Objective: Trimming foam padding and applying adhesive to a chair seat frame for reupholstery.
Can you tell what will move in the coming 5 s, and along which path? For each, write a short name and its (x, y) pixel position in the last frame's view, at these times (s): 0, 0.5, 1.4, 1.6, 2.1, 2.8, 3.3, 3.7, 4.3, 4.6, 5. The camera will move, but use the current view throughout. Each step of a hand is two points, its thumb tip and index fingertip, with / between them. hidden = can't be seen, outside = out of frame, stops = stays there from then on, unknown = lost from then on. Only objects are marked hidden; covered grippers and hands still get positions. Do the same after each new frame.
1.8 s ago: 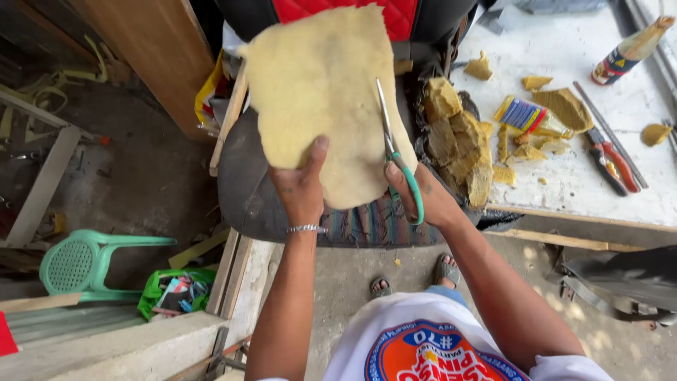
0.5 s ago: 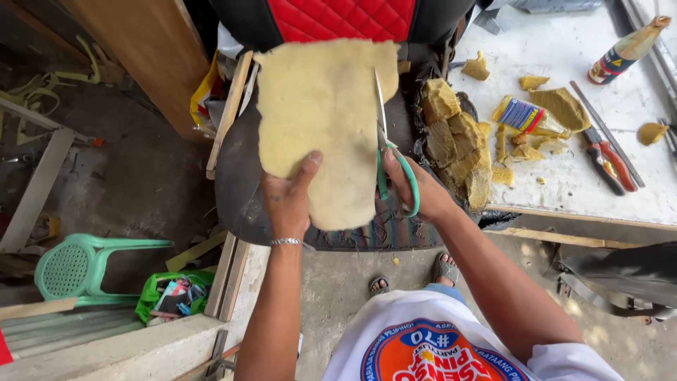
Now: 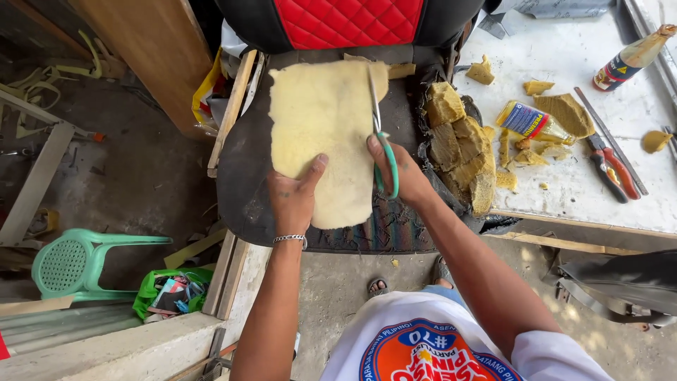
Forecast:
pale yellow foam sheet: (322, 138) (257, 116) (470, 133) (451, 127) (448, 126) (439, 124) (445, 124) (454, 127) (455, 132) (459, 135) (460, 133)
teal-handled scissors: (380, 138) (345, 139) stops
left hand: (322, 162)/(310, 164) (250, 124)/(235, 121) (411, 145)/(407, 128) (410, 143)/(418, 134) (412, 151)/(419, 138) (408, 149)/(418, 133) (424, 119)/(424, 112) (445, 119)/(429, 109) (449, 150)/(439, 104) (443, 155)/(438, 106) (436, 163)/(436, 106)
right hand: (371, 139)/(368, 169) (339, 164)/(367, 163) (480, 149)/(491, 148) (463, 142)/(471, 140) (462, 146)/(479, 135) (453, 132)/(460, 131) (446, 154)/(465, 173) (459, 157)/(485, 176) (455, 166)/(468, 186) (475, 158)/(482, 177) (477, 165)/(496, 130)

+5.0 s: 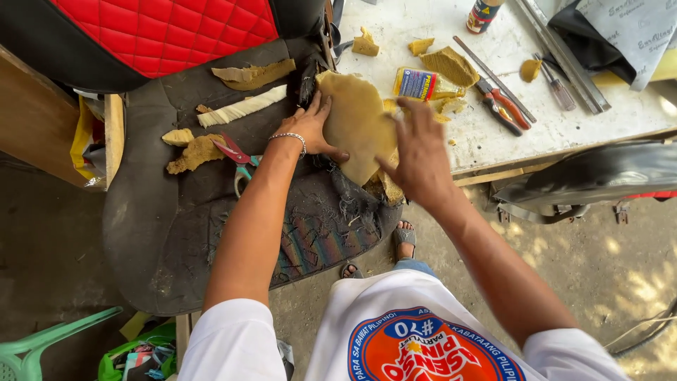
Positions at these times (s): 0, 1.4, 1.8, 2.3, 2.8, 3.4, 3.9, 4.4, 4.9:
left hand: (347, 159)/(330, 99) (347, 164)/(331, 99) (348, 163)/(329, 97) (349, 161)/(327, 104) (349, 164)/(326, 106) (347, 164)/(320, 106) (351, 162)/(323, 104) (345, 171)/(323, 118) (352, 172)/(324, 120)
right hand: (380, 155)/(385, 117) (373, 204)/(358, 192) (374, 204)/(358, 193) (372, 203)/(357, 193) (370, 118)/(359, 119) (411, 144)/(379, 128) (407, 135)/(377, 128) (398, 141)/(364, 127) (384, 155)/(362, 150)

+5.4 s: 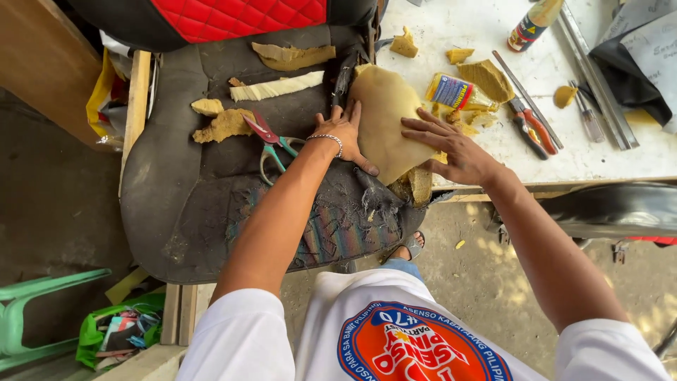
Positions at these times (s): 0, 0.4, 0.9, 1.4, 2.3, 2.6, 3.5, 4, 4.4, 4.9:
pale yellow foam sheet: (389, 123) (395, 120) (375, 124) (354, 129) (351, 127) (351, 131) (331, 93) (340, 104) (556, 128) (463, 43)
left hand: (378, 175)/(357, 105) (383, 176)/(358, 103) (381, 175)/(359, 103) (377, 180)/(357, 127) (373, 181)/(352, 129) (374, 182)/(353, 129) (314, 111)/(334, 89) (309, 115)/(305, 107) (356, 164)/(358, 149) (290, 199)/(284, 191)
right hand: (416, 164)/(397, 133) (432, 154)/(404, 126) (408, 131)/(379, 110) (422, 136)/(377, 94) (421, 139)/(374, 94) (422, 137)/(376, 93) (354, 60)/(344, 46) (383, 223)/(389, 150) (560, 145)/(574, 153) (497, 68)/(490, 74)

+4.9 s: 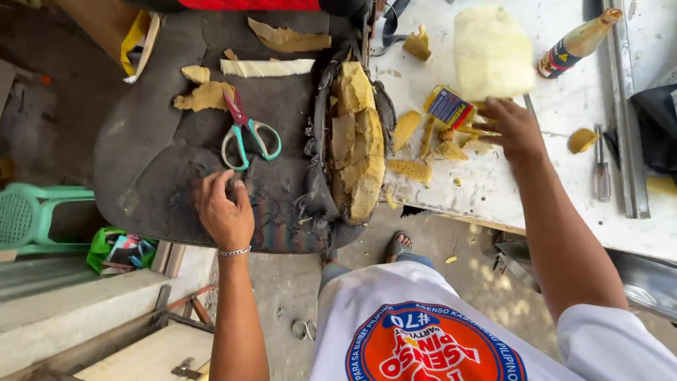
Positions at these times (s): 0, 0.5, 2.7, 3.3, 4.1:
pale yellow foam sheet: (493, 53) (458, 52) (458, 52) (458, 52) (175, 177)
left hand: (236, 182)/(232, 173) (311, 162)/(312, 150) (161, 213)/(164, 199) (181, 187)/(191, 179) (135, 160)/(115, 157)
right hand: (485, 96)/(486, 99) (431, 202)/(426, 196) (397, 197)/(398, 188) (458, 83)/(451, 48) (361, 182)/(356, 172)

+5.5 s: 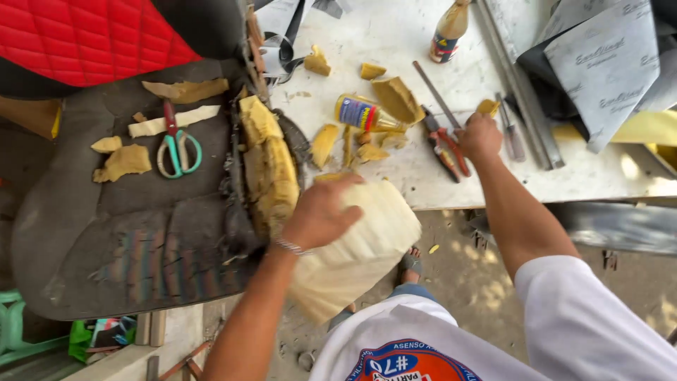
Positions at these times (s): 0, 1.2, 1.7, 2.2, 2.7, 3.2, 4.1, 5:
pale yellow foam sheet: (354, 243) (411, 179) (408, 171) (406, 173) (405, 169) stops
hacksaw blade: (440, 101) (483, 225) (490, 247) (481, 213) (487, 231) (482, 240) (479, 248) (462, 217)
left hand: (358, 208)/(364, 182) (445, 203)/(446, 173) (451, 195)/(454, 171) (462, 194)/(454, 166) (462, 189)/(453, 160) (462, 187)/(454, 159) (463, 188)/(452, 158) (457, 187)/(446, 155)
right hand: (457, 132)/(470, 125) (490, 252)/(488, 232) (491, 257)/(488, 234) (483, 220)/(481, 201) (487, 240)/(485, 220) (482, 248)/(480, 228) (480, 256)/(477, 238) (459, 202)/(453, 218)

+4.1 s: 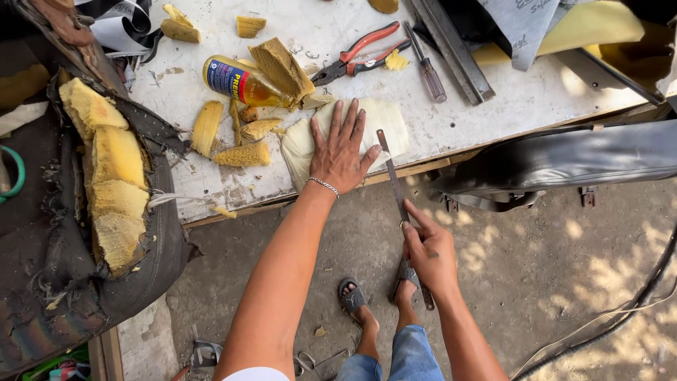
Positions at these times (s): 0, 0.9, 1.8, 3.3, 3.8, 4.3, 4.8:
hacksaw blade: (405, 218) (388, 184) (403, 216) (392, 214) (375, 186) (375, 187) (375, 200)
left hand: (380, 147)/(363, 114) (373, 148)/(356, 112) (373, 147)/(350, 110) (364, 154)/(334, 117) (365, 153)/(334, 115) (353, 151)/(330, 117) (354, 153)/(328, 119)
right hand: (410, 227)/(405, 206) (382, 167)/(381, 186) (395, 202)/(397, 223) (385, 200)/(388, 224) (369, 172)/(373, 193) (368, 174)/(370, 194) (369, 187)/(369, 207)

